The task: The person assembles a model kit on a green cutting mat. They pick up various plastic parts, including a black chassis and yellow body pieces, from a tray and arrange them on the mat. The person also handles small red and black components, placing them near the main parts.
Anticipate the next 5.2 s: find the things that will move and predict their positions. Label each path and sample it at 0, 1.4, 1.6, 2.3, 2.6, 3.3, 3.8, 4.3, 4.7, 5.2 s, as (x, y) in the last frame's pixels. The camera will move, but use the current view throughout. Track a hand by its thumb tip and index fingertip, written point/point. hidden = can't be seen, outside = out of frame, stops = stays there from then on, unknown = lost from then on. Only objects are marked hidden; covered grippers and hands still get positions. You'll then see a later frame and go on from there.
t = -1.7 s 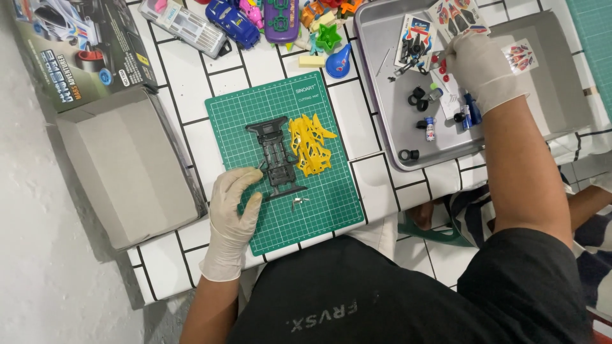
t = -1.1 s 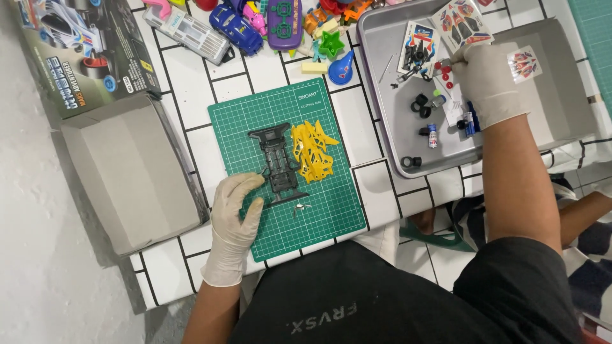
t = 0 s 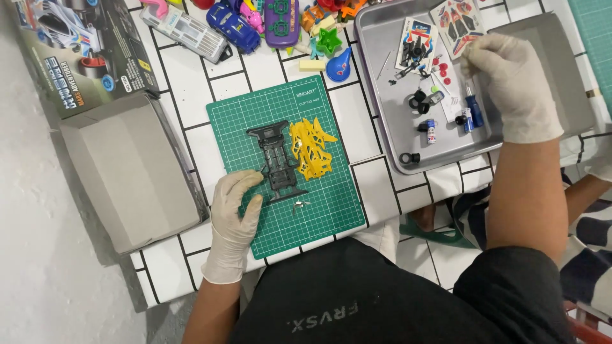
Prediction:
left hand: (259, 193)/(259, 179) (252, 190)/(221, 163) (251, 189)/(222, 165) (242, 184)/(224, 165) (242, 182)/(227, 163) (239, 180)/(228, 163) (235, 185)/(222, 168) (250, 184)/(231, 166) (250, 185)/(233, 169) (246, 183)/(228, 166)
right hand: (466, 54)/(467, 60) (248, 162)/(248, 159) (247, 165)/(243, 161) (464, 76)/(448, 65) (449, 74)/(434, 66) (439, 62)/(438, 71) (444, 55)/(437, 59) (248, 167)/(253, 167) (251, 162)/(253, 160) (264, 150)/(253, 149)

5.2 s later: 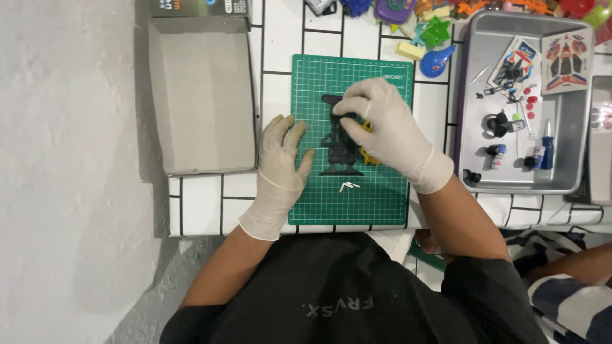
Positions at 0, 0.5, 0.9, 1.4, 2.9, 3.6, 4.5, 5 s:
small green gear: (516, 117) (516, 117) (518, 115) (520, 113) hidden hidden hidden (374, 186)
right hand: (346, 119)/(337, 113) (537, 118)/(520, 123) (502, 112)/(518, 123) (525, 113)/(530, 115) (440, 154)/(444, 150) (374, 187)/(371, 183) (365, 188)/(369, 183) (374, 189)/(375, 183)

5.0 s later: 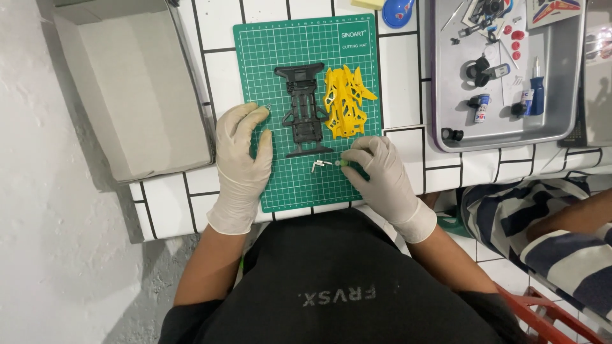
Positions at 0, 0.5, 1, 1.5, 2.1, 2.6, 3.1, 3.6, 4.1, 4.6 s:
thin metal axle: (451, 15) (451, 15) (451, 15) (451, 15) hidden hidden (316, 158) (280, 154) (272, 161) (265, 168)
thin metal axle: (510, 55) (510, 55) hidden hidden hidden hidden (316, 156) (281, 152) (273, 160) (266, 167)
left hand: (262, 130)/(247, 97) (274, 133)/(222, 94) (273, 136)/(226, 89) (266, 134)/(233, 94) (264, 138)/(247, 105) (265, 140)/(245, 109) (311, 151)/(316, 143) (287, 166)/(291, 159) (276, 170)/(277, 177) (241, 179)/(236, 154)
right hand: (345, 166)/(345, 158) (509, 78)/(506, 81) (514, 45)/(506, 59) (470, 15)/(462, 1) (465, 15)/outside outside (314, 142)/(305, 133) (285, 192)/(264, 143) (266, 194)/(243, 163) (274, 176)/(240, 154)

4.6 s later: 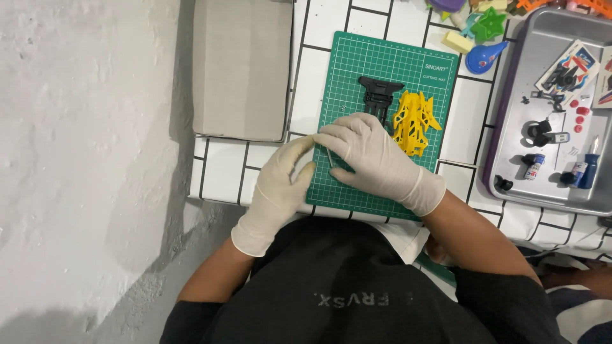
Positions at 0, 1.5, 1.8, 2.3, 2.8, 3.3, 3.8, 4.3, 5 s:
thin metal axle: (330, 159) (324, 147) stops
thin metal axle: (330, 159) (323, 148) stops
small silver and blue motor: (560, 138) (560, 138) (560, 138) (560, 138) (560, 138) (560, 138) (570, 139) (471, 169) (404, 177)
left hand: (313, 160)/(313, 137) (321, 162)/(319, 137) (320, 160)/(318, 136) (324, 159)/(316, 134) (325, 162)/(317, 135) (321, 159)/(327, 137) (327, 160)/(327, 136) (367, 168)/(371, 147) (392, 176)/(398, 158)
right hand: (333, 170)/(315, 139) (607, 103)/(594, 93) (588, 99)/(577, 98) (405, 158)/(408, 154) (373, 176)/(377, 174) (582, 147)/(579, 126) (568, 145)/(569, 130) (467, 177)/(464, 153) (399, 181)/(396, 168)

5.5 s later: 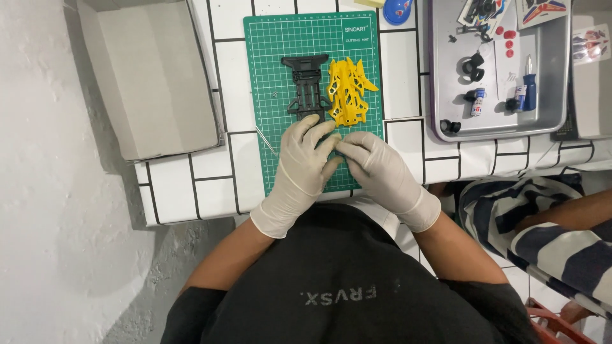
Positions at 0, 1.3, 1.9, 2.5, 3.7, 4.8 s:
black rubber tire: (476, 75) (476, 75) (476, 75) (476, 75) (482, 73) (403, 94)
black wheel hub: hidden hidden hidden hidden (483, 61) (399, 89)
left hand: (343, 153)/(338, 135) (355, 162)/(345, 144) (316, 152)/(310, 129) (385, 98)/(385, 61) (469, 84)/(464, 71) (397, 96)/(400, 76)
right hand: (347, 153)/(337, 143) (346, 171)/(347, 140) (346, 165)/(341, 145) (493, 35)/outside (488, 79)/(484, 56) (400, 105)/(418, 90)

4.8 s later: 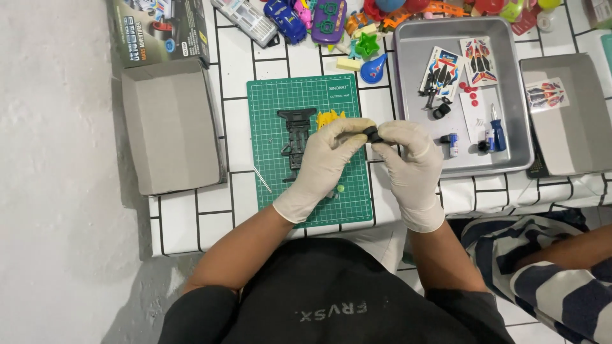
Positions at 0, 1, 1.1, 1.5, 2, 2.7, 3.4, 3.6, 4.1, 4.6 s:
black rubber tire: (373, 135) (347, 152) (349, 154) (349, 161) (342, 170) hidden hidden hidden (316, 88) (316, 88)
black wheel hub: (368, 131) (344, 152) (346, 154) (343, 161) (339, 170) hidden hidden hidden (316, 88) (316, 88)
black wheel hub: (432, 165) (432, 165) (432, 165) (432, 165) (432, 165) (432, 165) (450, 135) (456, 114) (449, 111) (438, 113)
left hand: (367, 136)/(368, 121) (345, 160)/(343, 145) (349, 163)/(347, 148) (346, 169)/(347, 152) (343, 174)/(330, 131) (310, 74)/(319, 46) (308, 85)/(319, 80) (324, 85)/(329, 74) (379, 119)/(382, 106) (384, 132)/(384, 118)
right hand: (369, 143)/(382, 131) (337, 162)/(348, 148) (337, 163)/(351, 150) (337, 169)/(351, 160) (333, 181)/(343, 165) (439, 145)/(429, 141) (447, 143)/(447, 125) (453, 117)/(455, 99) (445, 115)/(443, 107) (424, 120)/(423, 111)

